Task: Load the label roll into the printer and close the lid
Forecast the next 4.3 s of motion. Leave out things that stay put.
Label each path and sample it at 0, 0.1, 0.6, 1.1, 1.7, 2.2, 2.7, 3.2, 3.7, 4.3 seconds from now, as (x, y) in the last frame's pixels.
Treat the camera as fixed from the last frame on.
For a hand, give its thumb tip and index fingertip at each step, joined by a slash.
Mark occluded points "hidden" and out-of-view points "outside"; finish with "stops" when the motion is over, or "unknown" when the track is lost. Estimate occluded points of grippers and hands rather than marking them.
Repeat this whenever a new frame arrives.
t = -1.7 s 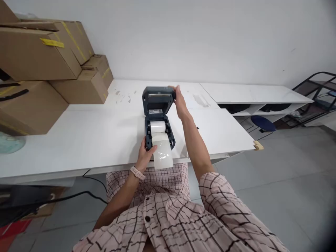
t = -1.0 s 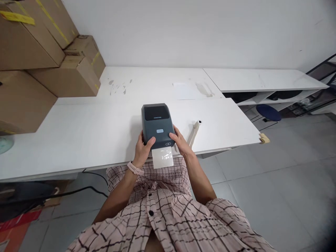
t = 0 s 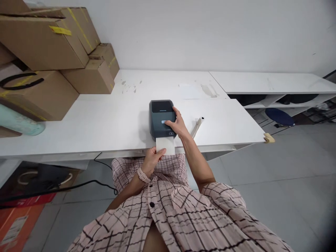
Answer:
dark teal label printer: (162, 119) (162, 118) (163, 119) (163, 114) (162, 104) stops
wide white label roll: (161, 116) (161, 116) (161, 116) (161, 116) (161, 116) (161, 114) (185, 110) (184, 113) stops
narrow white label roll: (201, 120) (201, 120) (201, 120) (201, 120) (201, 120) (201, 120) (201, 120) (199, 120) (160, 118) (160, 120)
left hand: (168, 148)/(163, 153) (168, 148)/(163, 153) (153, 130)/(149, 123) (145, 116)/(148, 108) (152, 120)/(151, 116) (152, 120)/(151, 116) (152, 120)/(151, 116) (152, 120)/(152, 116) stops
right hand: (166, 121)/(173, 105) (166, 121)/(172, 106) (171, 122)/(176, 113) (186, 113)/(179, 106) (162, 89)/(166, 78) (160, 121)/(153, 108) (185, 113)/(182, 101) (199, 122)/(198, 115) (160, 120)/(154, 115) (162, 157)/(155, 136)

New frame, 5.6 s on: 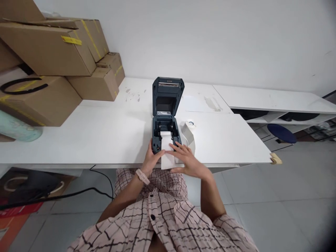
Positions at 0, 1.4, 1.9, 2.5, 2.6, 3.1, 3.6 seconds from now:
dark teal label printer: (166, 116) (166, 115) (167, 116) (166, 115) (166, 116) (167, 120) (166, 132)
left hand: (166, 147)/(155, 134) (161, 134)/(155, 118) (162, 133)/(155, 119) (164, 133)/(155, 121) (167, 143)/(155, 128) (165, 152)/(150, 137) (161, 139)/(151, 130)
right hand: (170, 164)/(166, 147) (162, 154)/(160, 146) (161, 156)/(160, 146) (162, 159)/(160, 146) (168, 151)/(165, 138) (190, 87)/(180, 83) (177, 137)/(181, 130)

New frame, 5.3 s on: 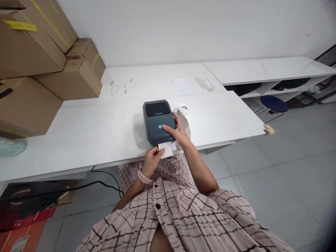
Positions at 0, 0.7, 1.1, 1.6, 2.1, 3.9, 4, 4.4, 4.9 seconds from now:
wide white label roll: (183, 113) (183, 113) (183, 113) (183, 113) (183, 113) (157, 119) stops
narrow white label roll: (159, 126) (159, 126) (159, 126) (157, 124) (224, 132) (193, 119) stops
left hand: (165, 149)/(159, 157) (152, 124)/(146, 119) (153, 121)/(146, 116) (148, 125)/(145, 114) (148, 124)/(145, 115) unknown

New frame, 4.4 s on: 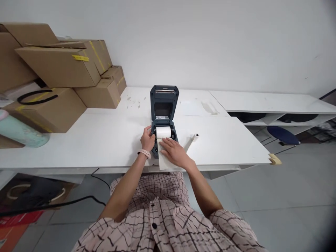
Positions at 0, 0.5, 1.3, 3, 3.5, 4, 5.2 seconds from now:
dark teal label printer: (164, 120) (164, 120) (164, 123) (165, 135) (165, 135) (164, 135) (164, 120)
left hand: (154, 136)/(152, 127) (154, 135)/(152, 128) (162, 147)/(152, 138) (162, 159)/(159, 164) (159, 158)/(158, 168) (155, 145)/(150, 137) (155, 137)/(154, 130)
right hand: (161, 151)/(159, 142) (159, 154)/(157, 143) (182, 90)/(172, 89) (174, 142)/(178, 137) (172, 139)/(179, 128) (169, 137)/(177, 126) (169, 98)/(181, 90)

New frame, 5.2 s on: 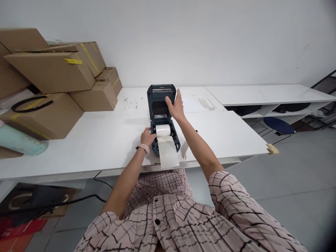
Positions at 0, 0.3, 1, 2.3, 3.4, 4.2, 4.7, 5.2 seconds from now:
dark teal label printer: (163, 119) (163, 118) (162, 121) (163, 119) (163, 119) (163, 119) (163, 119) (165, 130)
wide white label roll: (163, 130) (162, 131) (187, 111) (182, 123) stops
narrow white label roll: (196, 131) (196, 131) (196, 131) (172, 126) (163, 136) stops
left hand: (155, 136)/(153, 130) (155, 136)/(154, 130) (154, 136)/(152, 129) (155, 135)/(153, 129) (157, 135)/(153, 130) (157, 133)/(151, 130) (159, 149)/(154, 143) (149, 145)/(149, 140)
right hand: (166, 97)/(178, 88) (160, 134)/(155, 123) (187, 115)/(186, 103) (173, 130)/(168, 123) (162, 153)/(159, 146) (160, 153)/(157, 145) (175, 108)/(175, 97) (179, 116)/(175, 111)

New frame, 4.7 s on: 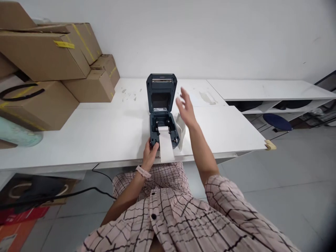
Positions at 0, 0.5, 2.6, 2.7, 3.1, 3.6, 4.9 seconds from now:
dark teal label printer: (162, 113) (164, 124) (163, 127) (164, 127) (163, 117) (162, 115) (161, 113)
left hand: (157, 143)/(153, 136) (148, 139)/(147, 134) (153, 138)/(149, 131) (152, 136)/(150, 129) (156, 125)/(149, 118) (157, 128)/(151, 119) (151, 128)/(149, 118)
right hand: (176, 100)/(176, 88) (180, 110)/(175, 104) unknown

